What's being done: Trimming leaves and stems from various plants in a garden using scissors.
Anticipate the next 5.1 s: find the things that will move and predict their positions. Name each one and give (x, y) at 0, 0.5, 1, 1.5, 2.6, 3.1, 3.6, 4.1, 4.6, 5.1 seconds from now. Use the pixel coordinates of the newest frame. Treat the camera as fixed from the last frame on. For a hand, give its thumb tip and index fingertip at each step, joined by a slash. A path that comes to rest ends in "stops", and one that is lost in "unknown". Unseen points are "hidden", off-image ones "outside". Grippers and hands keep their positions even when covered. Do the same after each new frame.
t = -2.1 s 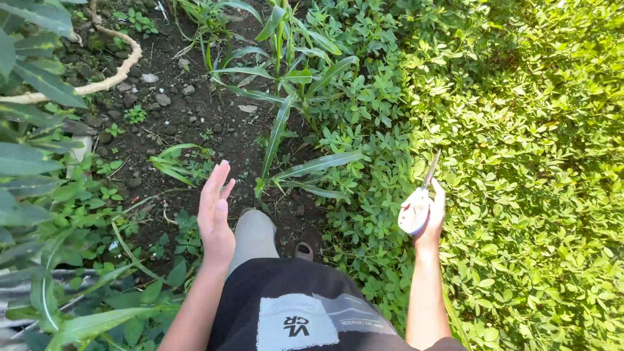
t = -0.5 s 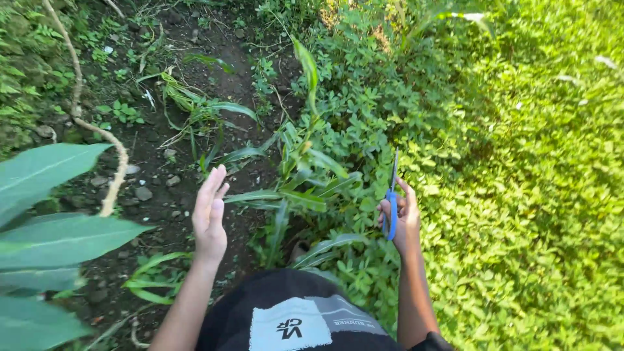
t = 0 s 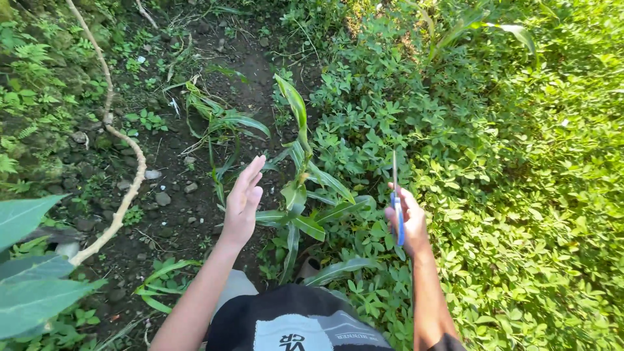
blue-handled scissors: (398, 203) (379, 210) (372, 213) (365, 206) (357, 186) (360, 186) (364, 184) (363, 188) (361, 185) (367, 191)
long green corn leaf: (294, 102) (294, 102) (294, 102) (292, 113) (311, 152) stops
left hand: (259, 186)/(256, 158) (257, 158)/(267, 134) (313, 134)/(315, 113) (308, 136)/(313, 140) (314, 160)/(310, 162) stops
right hand: (385, 210)/(391, 185) (362, 212)/(377, 191) (356, 213)/(374, 194) (349, 210)/(365, 184) (330, 217)/(358, 168) (332, 216)/(357, 169) (336, 216)/(365, 168) (336, 221)/(359, 167) (336, 215)/(361, 170) (338, 230)/(361, 167)

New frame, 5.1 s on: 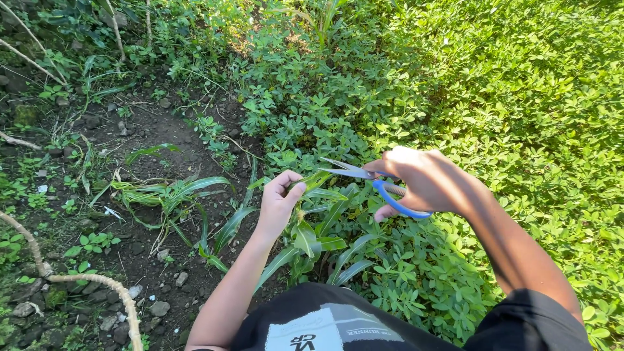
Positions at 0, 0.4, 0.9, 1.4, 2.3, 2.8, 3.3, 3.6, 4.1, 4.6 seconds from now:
blue-handled scissors: (378, 181) (373, 185) (376, 186) (367, 182) (363, 183) (364, 182) (367, 181) (376, 180) stops
long green corn leaf: (315, 179) (317, 185) (318, 186) (312, 175) (314, 180) (315, 180) (316, 179) (321, 183) (325, 185) (326, 187)
left hand: (304, 184)/(302, 188) (308, 189)/(305, 192) (308, 191)/(306, 193) (305, 182)/(305, 184) (307, 186)/(306, 188) (308, 186)/(307, 188) (308, 185)/(306, 187) (312, 187)/(311, 189) (316, 190)/(315, 193) (318, 192)/(316, 196)
right hand: (378, 227)/(359, 166) (376, 228)/(360, 170) (376, 225)/(364, 174) (364, 224)/(360, 168) (362, 224)/(355, 170) (363, 223)/(356, 170) (366, 221)/(360, 172) (379, 221)/(368, 168) (381, 217)/(363, 163) (381, 209)/(363, 170)

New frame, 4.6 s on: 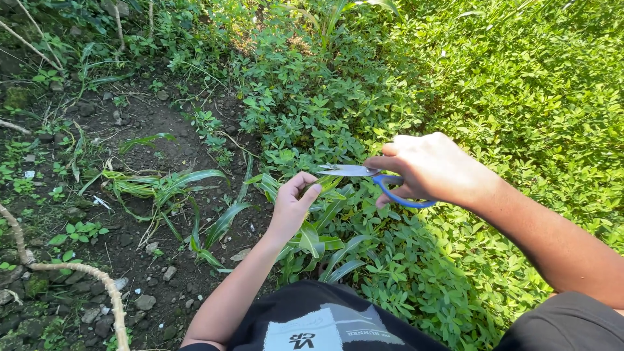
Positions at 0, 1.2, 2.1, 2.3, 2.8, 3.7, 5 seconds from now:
blue-handled scissors: (378, 176) (382, 179) (379, 168) (373, 171) (360, 172) (351, 179) (364, 175)
long green corn leaf: (328, 182) (329, 184) (311, 166) (310, 168) (314, 175) (311, 177) (314, 182)
left hand: (319, 187)/(317, 190) (320, 188)/(319, 191) (306, 177)/(307, 180) (308, 178)/(309, 181) (312, 182)/(312, 186) (309, 183)/(313, 186) (313, 187)/(314, 190)
right hand: (384, 204)/(367, 165) (383, 205)/(374, 167) (370, 207)/(379, 160) (367, 210)/(374, 160) (355, 205)/(359, 165) (341, 200)/(352, 176) (357, 200)/(360, 168)

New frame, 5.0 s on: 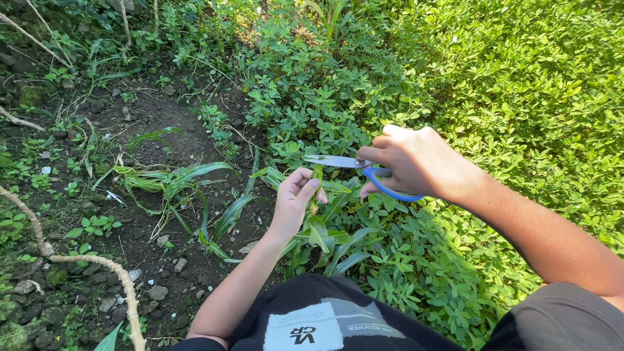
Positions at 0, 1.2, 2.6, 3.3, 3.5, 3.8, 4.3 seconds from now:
blue-handled scissors: (367, 169) (376, 170) (415, 151) (464, 243) (487, 265) (505, 283) (524, 259)
long green corn leaf: (317, 175) (323, 180) (320, 175) (272, 150) stops
left hand: (316, 181)/(317, 184) (318, 182)/(318, 182) (345, 180)/(336, 162) (302, 229)/(302, 175) (320, 235)/(325, 181) (347, 246)/(350, 196) (378, 210)/(379, 167)
right hand: (359, 195)/(363, 162) (371, 207)/(373, 159) (411, 174)/(410, 148) (448, 242)/(452, 234) (475, 263)/(474, 254) (496, 280)/(492, 268) (512, 253)/(508, 246)

